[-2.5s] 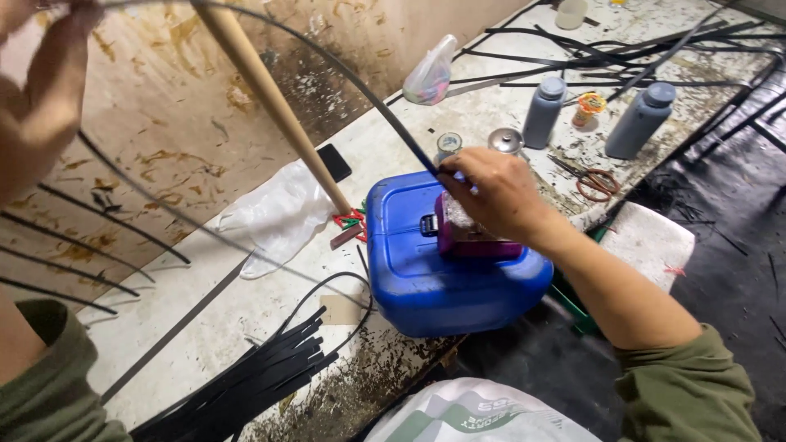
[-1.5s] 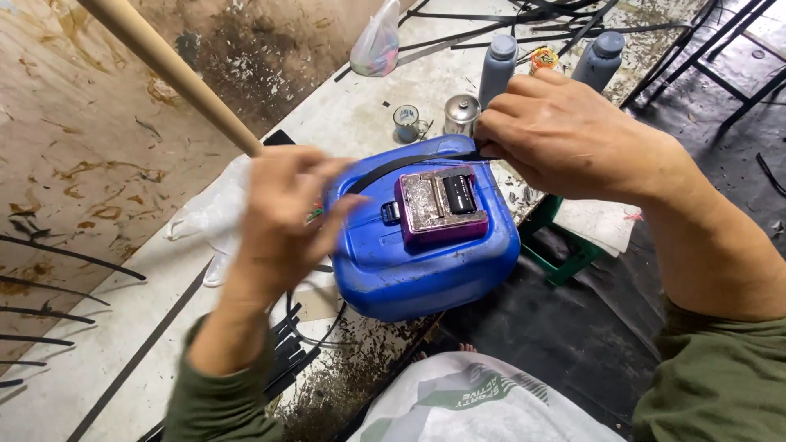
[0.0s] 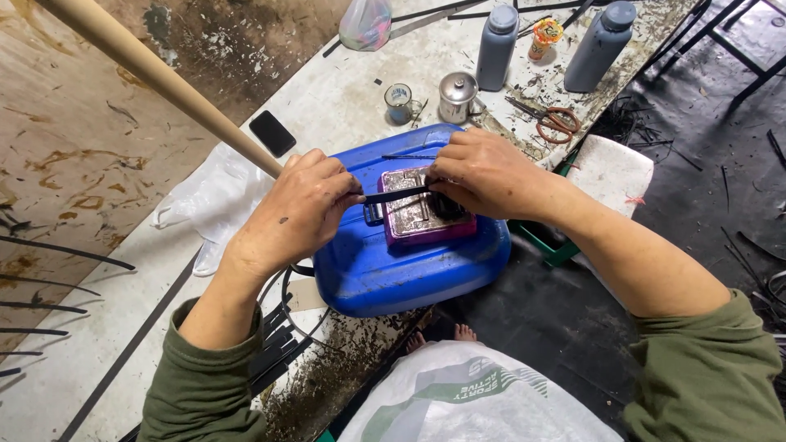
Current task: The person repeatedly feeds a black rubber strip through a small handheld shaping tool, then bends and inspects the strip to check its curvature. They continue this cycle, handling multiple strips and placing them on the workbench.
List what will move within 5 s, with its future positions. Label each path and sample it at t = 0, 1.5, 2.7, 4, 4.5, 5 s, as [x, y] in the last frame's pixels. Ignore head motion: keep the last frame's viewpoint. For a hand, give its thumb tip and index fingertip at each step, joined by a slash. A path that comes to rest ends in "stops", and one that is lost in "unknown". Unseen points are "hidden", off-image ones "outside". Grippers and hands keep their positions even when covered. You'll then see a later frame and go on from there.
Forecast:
black rubber strip: [395, 194] [439, 183] [464, 186] [455, 187] [457, 183] [428, 192]
left hand: [364, 196]/[355, 198] [422, 191]/[418, 191] [423, 188]/[421, 189] [414, 189]/[413, 192] [438, 185]/[435, 188] [395, 194]/[389, 196]
right hand: [434, 187]/[440, 181] [454, 193]/[456, 184] [497, 182]/[506, 177] [481, 182]/[493, 179] [466, 182]/[476, 178] [461, 179]/[474, 177]

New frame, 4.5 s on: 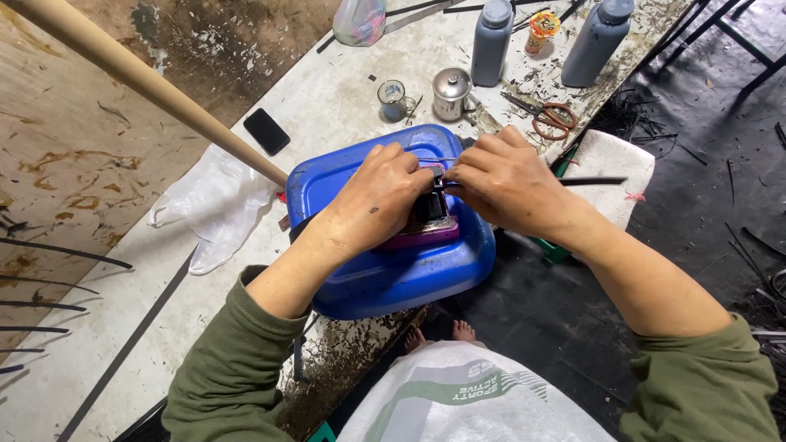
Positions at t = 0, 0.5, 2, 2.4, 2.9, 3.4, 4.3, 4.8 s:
black rubber strip: [442, 184] [412, 194] [400, 196] [430, 192] [438, 189] [403, 197] [455, 187] [421, 193]
left hand: [423, 187]/[420, 189] [379, 196]/[372, 198] [365, 197]/[359, 199] [395, 194]/[390, 196] [424, 193]/[418, 194] [361, 203]/[358, 200] [412, 188]/[410, 191] [401, 198]/[396, 194]
right hand: [450, 183]/[460, 179] [444, 181]/[458, 179] [429, 186]/[446, 182] [461, 184]/[472, 182] [447, 187]/[457, 184] [436, 185]/[457, 188] [485, 184]/[494, 181] [438, 184]/[456, 189]

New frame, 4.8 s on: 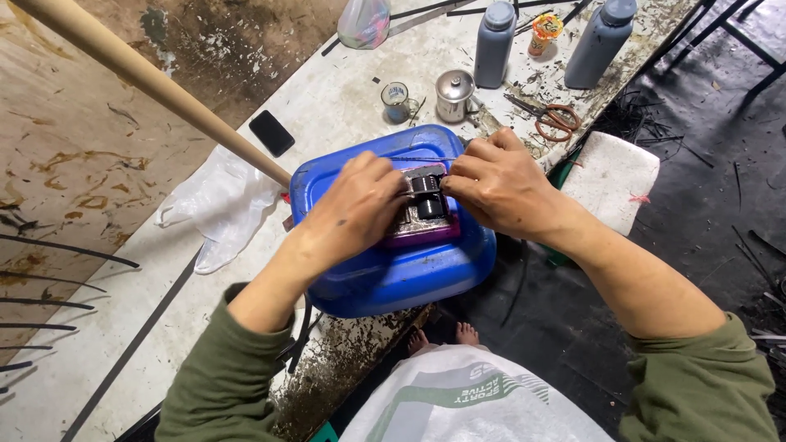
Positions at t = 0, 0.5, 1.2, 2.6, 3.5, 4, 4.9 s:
black rubber strip: [424, 193] [409, 196] [430, 185] [459, 188] [408, 194] [419, 191] [442, 187]
left hand: [404, 198]/[399, 194] [362, 196]/[360, 200] [372, 182]/[375, 187] [404, 190]/[402, 193] [364, 206]/[361, 200] [367, 192]/[366, 195] [424, 187]/[423, 187]
right hand: [441, 184]/[458, 189] [454, 182]/[468, 189] [471, 177]/[485, 182] [499, 182]/[510, 183] [443, 180]/[461, 181] [462, 180]/[479, 180] [454, 185]/[461, 180]

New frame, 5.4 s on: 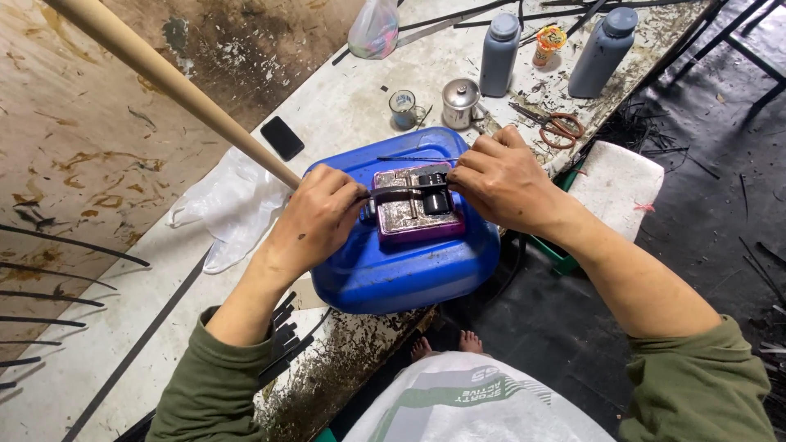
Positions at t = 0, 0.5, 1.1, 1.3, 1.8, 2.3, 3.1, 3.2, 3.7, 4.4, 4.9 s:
black rubber strip: [409, 192] [423, 188] [461, 182] [473, 181] [443, 184] [413, 192] [473, 179] [476, 178] [439, 183] [416, 187] [457, 180]
left hand: [366, 200]/[365, 197] [369, 191]/[369, 192] [408, 184]/[405, 186] [422, 185]/[421, 184] [421, 191]/[422, 184] [366, 195]/[363, 197] [418, 183]/[418, 185] [423, 182]/[423, 183] [422, 191]/[419, 185] [364, 188]/[364, 193] [401, 181]/[406, 183]
right hand: [450, 179]/[462, 180] [461, 178]/[475, 180] [503, 177]/[509, 177] [517, 179]/[524, 176] [453, 176]/[466, 180] [455, 178]/[470, 179] [514, 177]/[523, 177] [516, 178]/[522, 177] [451, 175]/[466, 180] [457, 174]/[473, 179] [499, 173]/[510, 176]

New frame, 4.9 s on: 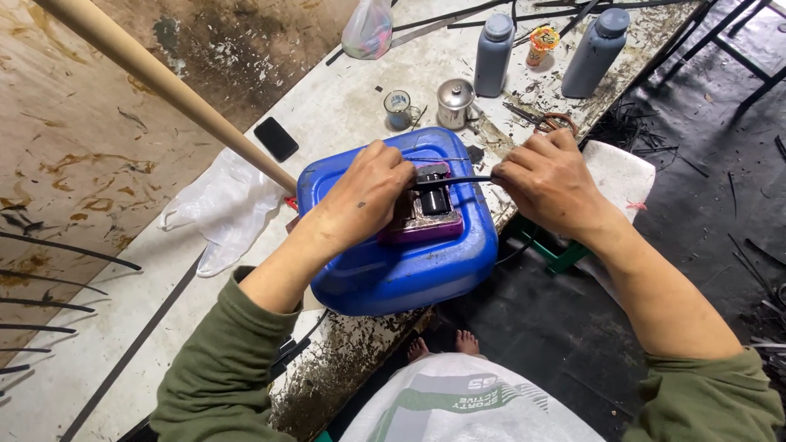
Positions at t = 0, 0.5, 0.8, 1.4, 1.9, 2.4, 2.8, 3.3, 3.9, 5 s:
black rubber strip: [452, 180] [456, 183] [431, 183] [407, 186] [428, 182] [469, 180] [452, 182] [412, 182] [446, 179] [506, 168]
left hand: [396, 181]/[402, 184] [426, 181]/[430, 181] [411, 191]/[408, 186] [343, 184]/[347, 183] [359, 183]/[365, 182] [397, 185]/[409, 181] [413, 185]/[423, 178] [360, 181]/[363, 184] [379, 181]/[389, 180] [429, 162]/[443, 169]
right hand: [494, 172]/[505, 176] [471, 180]/[477, 180] [451, 177]/[464, 184] [455, 177]/[472, 185] [475, 176]/[489, 183] [518, 179]/[524, 183] [468, 176]/[476, 181] [450, 172]/[464, 178] [488, 168]/[503, 177] [551, 156]/[560, 156]

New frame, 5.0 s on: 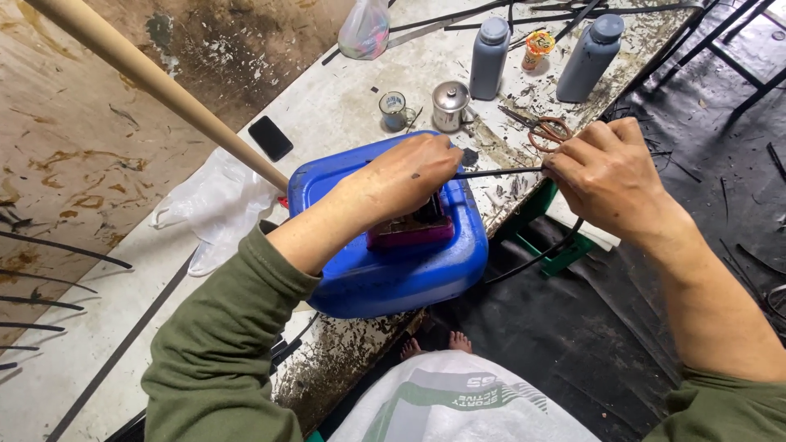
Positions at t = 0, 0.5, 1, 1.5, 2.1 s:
black rubber strip: [501, 172] [518, 155] [528, 146] [530, 121] [505, 86]
left hand: [424, 165]/[438, 172] [440, 157]/[453, 163] [448, 152]/[458, 157] [451, 145]/[451, 154] [444, 146]/[447, 139]
right hand: [546, 161]/[555, 161] [566, 136]/[584, 139] [587, 117]/[604, 132] [581, 87]/[604, 100] [579, 50]/[592, 87]

